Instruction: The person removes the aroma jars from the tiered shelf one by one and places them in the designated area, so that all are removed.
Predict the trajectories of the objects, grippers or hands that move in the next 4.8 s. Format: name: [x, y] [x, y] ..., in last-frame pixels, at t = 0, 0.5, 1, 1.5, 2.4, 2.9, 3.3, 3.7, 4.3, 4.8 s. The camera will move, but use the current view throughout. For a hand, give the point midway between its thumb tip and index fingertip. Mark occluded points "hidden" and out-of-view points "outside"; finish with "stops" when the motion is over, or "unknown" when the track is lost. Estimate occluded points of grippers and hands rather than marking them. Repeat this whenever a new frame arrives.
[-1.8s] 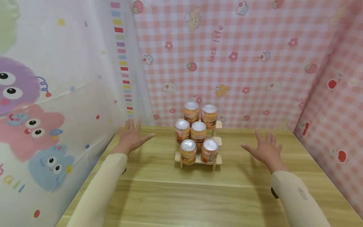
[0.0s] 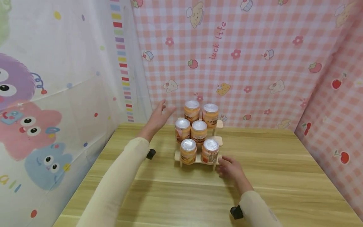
orange aroma jar with silver lid: [192, 110] [192, 110] [192, 111] [191, 107] [154, 113] [151, 140] [160, 160] [166, 167] stops
left hand: [169, 102] [183, 103] [192, 106] [191, 102] [155, 108] [152, 136] [160, 155] [166, 160] [166, 157] [162, 134]

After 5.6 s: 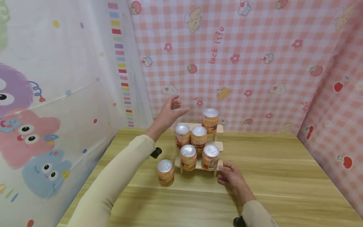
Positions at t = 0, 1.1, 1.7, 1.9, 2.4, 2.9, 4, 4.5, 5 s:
orange aroma jar with silver lid: [210, 120] [210, 120] [210, 111] [208, 104] [182, 94] [154, 107] [142, 162] [147, 170] [148, 171]
left hand: [183, 102] [211, 111] [212, 106] [210, 98] [184, 87] [156, 100] [144, 153] [150, 161] [150, 151]

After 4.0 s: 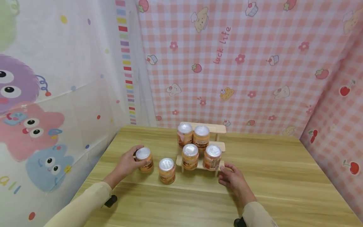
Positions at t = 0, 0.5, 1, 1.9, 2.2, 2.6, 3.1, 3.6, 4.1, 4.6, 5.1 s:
orange aroma jar with silver lid: [145, 160] [150, 168] stops
orange aroma jar with silver lid: [185, 134] [185, 134] [185, 134] [185, 134] [185, 134] [185, 134] [185, 134] [185, 134] [179, 128] [161, 127] [139, 139]
left hand: [147, 151] [152, 159] [153, 150] [166, 128] [175, 126] [183, 126] [185, 128] [185, 130] [178, 123] [161, 121] [140, 132]

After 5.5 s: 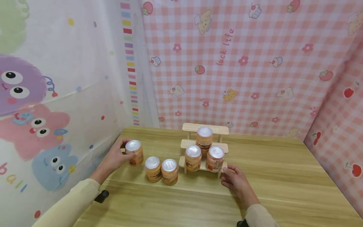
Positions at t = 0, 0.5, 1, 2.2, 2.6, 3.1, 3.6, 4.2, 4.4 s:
orange aroma jar with silver lid: [134, 153] [135, 163] [132, 161] stops
left hand: [136, 146] [136, 156] [137, 152] [173, 122] [181, 122] [183, 122] [185, 125] stops
right hand: [222, 165] [222, 165] [222, 165] [224, 164] [233, 154] [231, 134] [214, 127] [204, 130] [203, 131]

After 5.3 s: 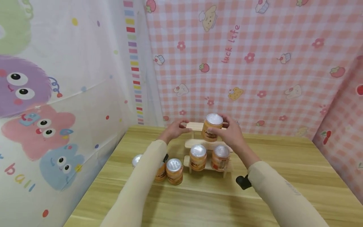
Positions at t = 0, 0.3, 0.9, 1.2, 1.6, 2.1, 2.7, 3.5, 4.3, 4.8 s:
orange aroma jar with silver lid: [212, 127] [212, 129] [201, 165] [198, 178] [196, 181] stops
orange aroma jar with silver lid: [221, 158] [221, 158] [221, 158] [221, 158] [221, 158] [221, 158] [221, 158] [220, 158] [216, 172] [214, 184]
right hand: [210, 121] [209, 123] [199, 157] [196, 170] [193, 174] [195, 175] [214, 158] [218, 151] [213, 165] [210, 177]

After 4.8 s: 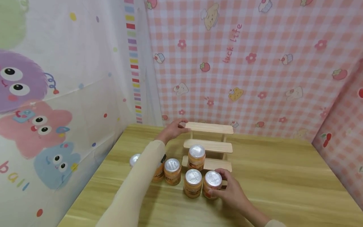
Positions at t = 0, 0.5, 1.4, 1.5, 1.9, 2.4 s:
orange aroma jar with silver lid: [196, 158] [196, 158] [198, 157] [197, 157] [208, 152] [233, 160]
right hand: [209, 177] [211, 166] [195, 151] [195, 151] [205, 146] [227, 152]

